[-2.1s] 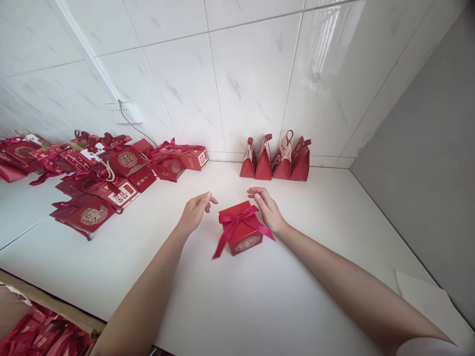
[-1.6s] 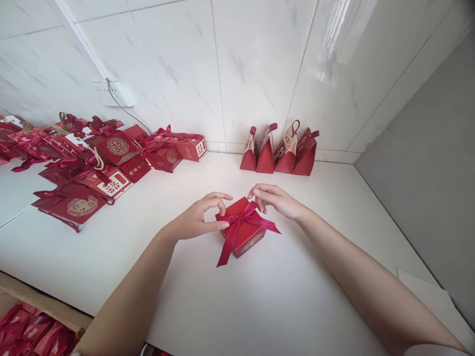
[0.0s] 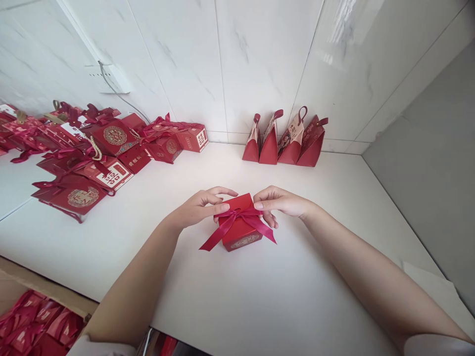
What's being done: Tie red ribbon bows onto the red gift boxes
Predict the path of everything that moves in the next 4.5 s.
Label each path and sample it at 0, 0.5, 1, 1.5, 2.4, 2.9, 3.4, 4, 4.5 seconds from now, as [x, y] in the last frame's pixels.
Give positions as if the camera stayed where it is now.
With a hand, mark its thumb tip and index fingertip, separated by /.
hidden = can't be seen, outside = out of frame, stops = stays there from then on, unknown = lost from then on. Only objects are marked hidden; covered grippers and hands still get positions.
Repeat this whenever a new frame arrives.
red gift box with ribbon bow: [240, 222] [240, 224] [239, 224] [239, 225] [239, 230] [239, 230] [239, 232] [241, 231] [246, 234]
left hand: [232, 207]/[221, 224] [234, 222]/[222, 226] [232, 205]/[230, 224] [229, 208]/[218, 226] [230, 206]/[234, 222] [230, 211]/[222, 228] [230, 217]/[215, 231] [217, 249]/[234, 190] [217, 265]/[240, 202]
right hand: [254, 207]/[265, 214] [252, 210]/[262, 217] [253, 204]/[255, 208] [260, 235]/[274, 247] [261, 222]/[278, 227] [253, 218]/[262, 223] [253, 222]/[266, 227] [256, 193]/[251, 200] [270, 238]/[250, 224]

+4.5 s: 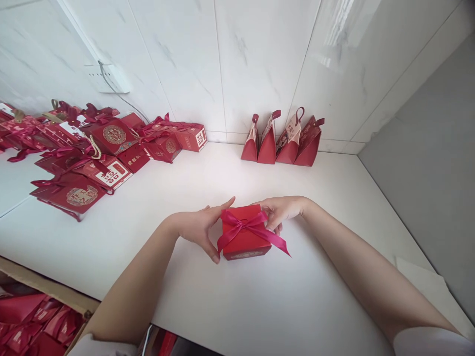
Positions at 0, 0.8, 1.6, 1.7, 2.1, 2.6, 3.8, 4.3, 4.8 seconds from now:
red gift box with ribbon bow: [245, 232] [239, 171] [244, 180] [244, 182] [243, 176] [243, 174] [243, 172] [240, 169] [241, 175]
left hand: [216, 262]/[239, 200] [231, 195]/[227, 183] [232, 194]/[233, 175] [232, 197]/[234, 176] [230, 179]/[229, 179] [230, 178]/[231, 179] [231, 174]/[230, 179] [240, 184]/[230, 160] [229, 176]/[235, 169]
right hand: [268, 236]/[248, 222] [256, 193]/[254, 185] [255, 197]/[259, 166] [256, 197]/[257, 168] [253, 188]/[252, 170] [254, 187]/[251, 172] [256, 180]/[255, 169] [244, 191]/[261, 163] [251, 181]/[251, 169]

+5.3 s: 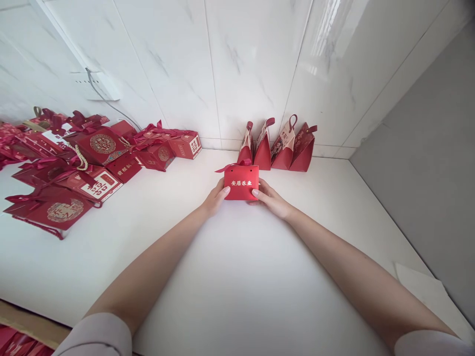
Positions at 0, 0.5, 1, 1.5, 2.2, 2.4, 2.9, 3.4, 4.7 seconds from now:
red gift box with ribbon bow: [241, 183] [243, 185] [241, 184] [244, 176] [239, 180] [240, 180] [228, 174] [233, 179] [235, 174]
left hand: [228, 187]/[234, 176] [230, 189]/[235, 173] [228, 187]/[234, 173] [233, 186]/[231, 176] [224, 183]/[232, 174] [226, 181]/[234, 173] [209, 172]/[232, 173] [213, 172]/[240, 187] [225, 179]/[239, 182]
right hand: [252, 190]/[248, 177] [253, 196]/[246, 176] [253, 195]/[247, 177] [249, 193]/[264, 167] [255, 187]/[249, 178] [255, 185]/[249, 178] [257, 190]/[249, 175] [251, 196]/[254, 169] [260, 181]/[249, 184]

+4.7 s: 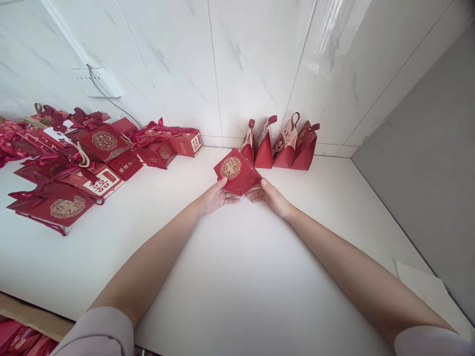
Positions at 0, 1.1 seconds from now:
red gift box with ribbon bow: [237, 172] [237, 190]
left hand: [227, 176]/[240, 180] [209, 174]/[210, 171]
right hand: [261, 179]/[250, 182] [265, 179]/[262, 187]

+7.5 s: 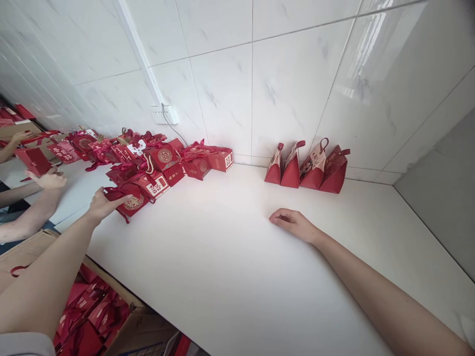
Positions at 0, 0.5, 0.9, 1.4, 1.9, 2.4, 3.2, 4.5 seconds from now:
red gift box with bow and cord handle: [129, 200] [155, 216] [249, 222] [260, 223] [263, 224] [260, 234] [263, 230] [254, 242]
left hand: [135, 194]/[108, 187] [148, 222]/[147, 191] [227, 228]/[252, 194] [239, 205]/[247, 199] [247, 215]/[243, 216] [248, 211]/[255, 215] [251, 212]/[259, 214] [257, 241]/[244, 228]
right hand: [274, 219]/[273, 223] [273, 219]/[272, 222] [274, 219]/[271, 222] [275, 216]/[273, 218] [281, 207]/[285, 221] [285, 235]/[301, 244] [240, 262]/[230, 241] [281, 240]/[275, 239]

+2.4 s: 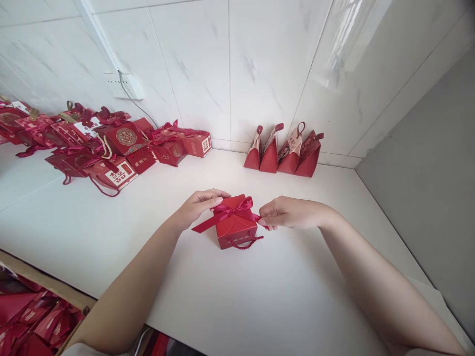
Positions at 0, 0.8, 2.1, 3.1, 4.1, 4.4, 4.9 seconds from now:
red gift box with bow and cord handle: [235, 222] [238, 217] [229, 230] [229, 232] [230, 234] [230, 235] [234, 226]
left hand: [223, 198]/[231, 203] [226, 199]/[236, 201] [232, 228]/[219, 217] [233, 232]/[223, 220] [234, 235]/[225, 222] [232, 238]/[225, 222] [237, 224]/[234, 213]
right hand: [260, 220]/[275, 228] [214, 252]/[203, 231] [256, 225]/[251, 225] [251, 229]/[254, 227] [250, 221]/[254, 222] [257, 218]/[253, 221] [252, 213]/[244, 201]

